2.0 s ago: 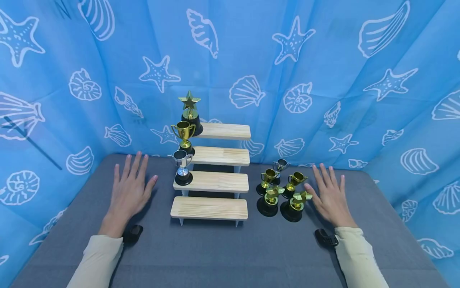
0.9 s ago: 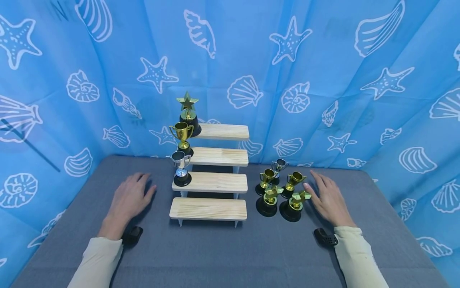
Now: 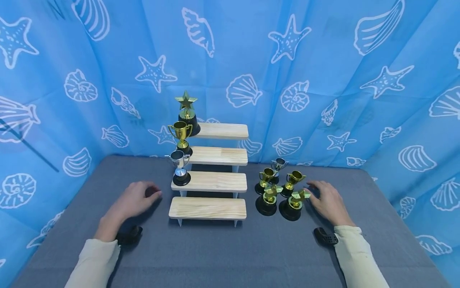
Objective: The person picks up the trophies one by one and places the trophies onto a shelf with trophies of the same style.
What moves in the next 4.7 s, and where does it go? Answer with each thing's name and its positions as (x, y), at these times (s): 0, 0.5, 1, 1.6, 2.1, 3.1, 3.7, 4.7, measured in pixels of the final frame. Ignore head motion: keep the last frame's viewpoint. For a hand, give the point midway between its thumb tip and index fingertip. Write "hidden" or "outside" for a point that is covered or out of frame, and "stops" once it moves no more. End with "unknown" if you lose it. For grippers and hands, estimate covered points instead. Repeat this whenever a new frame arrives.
left hand: (165, 193) (177, 193) (176, 195) (178, 204) stops
right hand: (311, 187) (311, 188) (311, 188) (310, 186) (311, 184) (315, 177) (306, 190) (296, 202)

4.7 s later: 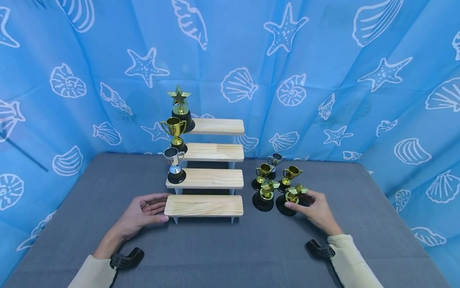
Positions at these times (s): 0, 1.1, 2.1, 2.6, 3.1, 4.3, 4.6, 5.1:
gold star trophy with black base: (291, 198) (291, 198) (291, 196) (295, 191) (298, 180) (260, 143) (249, 136) (235, 127)
right hand: (293, 198) (292, 197) (292, 196) (295, 191) (299, 178) (258, 143) (247, 133) (233, 126)

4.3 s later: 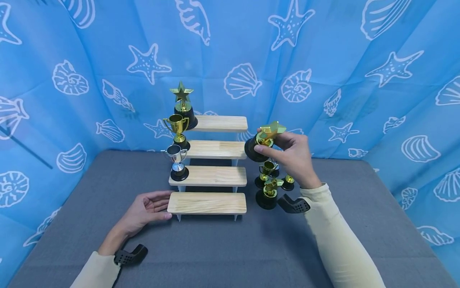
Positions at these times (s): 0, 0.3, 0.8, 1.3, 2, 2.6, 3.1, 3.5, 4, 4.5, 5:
gold star trophy with black base: (264, 141) (253, 134) (238, 125) (227, 118) (219, 115) (216, 111) (213, 109) (211, 107) stops
right hand: (262, 140) (251, 131) (237, 124) (225, 118) (218, 113) (217, 109) (215, 106) (212, 106) stops

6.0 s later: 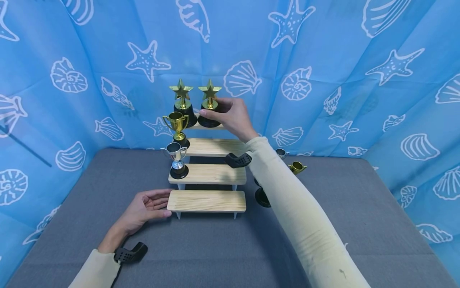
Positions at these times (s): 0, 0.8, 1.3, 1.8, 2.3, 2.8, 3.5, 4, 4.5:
right hand: (211, 104) (213, 103) (213, 102) (219, 102) (235, 108) (249, 121) (267, 145) (276, 159) (279, 173)

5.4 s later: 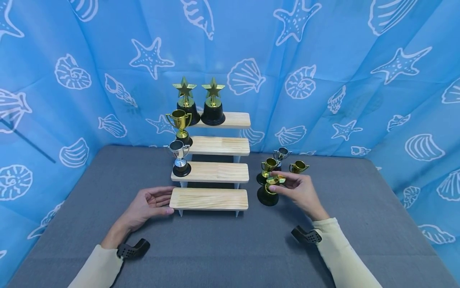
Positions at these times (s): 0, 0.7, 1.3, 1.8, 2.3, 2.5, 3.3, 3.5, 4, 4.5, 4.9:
right hand: (275, 179) (274, 182) (273, 191) (272, 190) (273, 192) (273, 192) (273, 193) (273, 193) (273, 193) (273, 190) (277, 186)

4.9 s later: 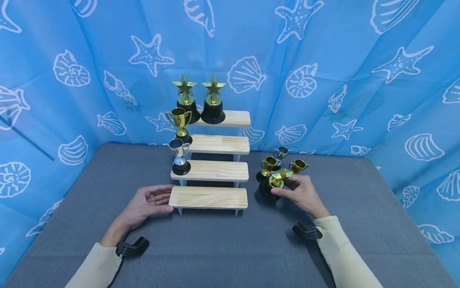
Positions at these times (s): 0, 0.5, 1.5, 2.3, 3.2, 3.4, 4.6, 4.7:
gold star trophy with black base: (275, 182) (278, 179) (278, 158) (268, 142) (252, 126) (249, 123) (241, 115) (241, 114)
right hand: (277, 185) (280, 181) (277, 157) (267, 143) (251, 125) (246, 122) (239, 116) (239, 115)

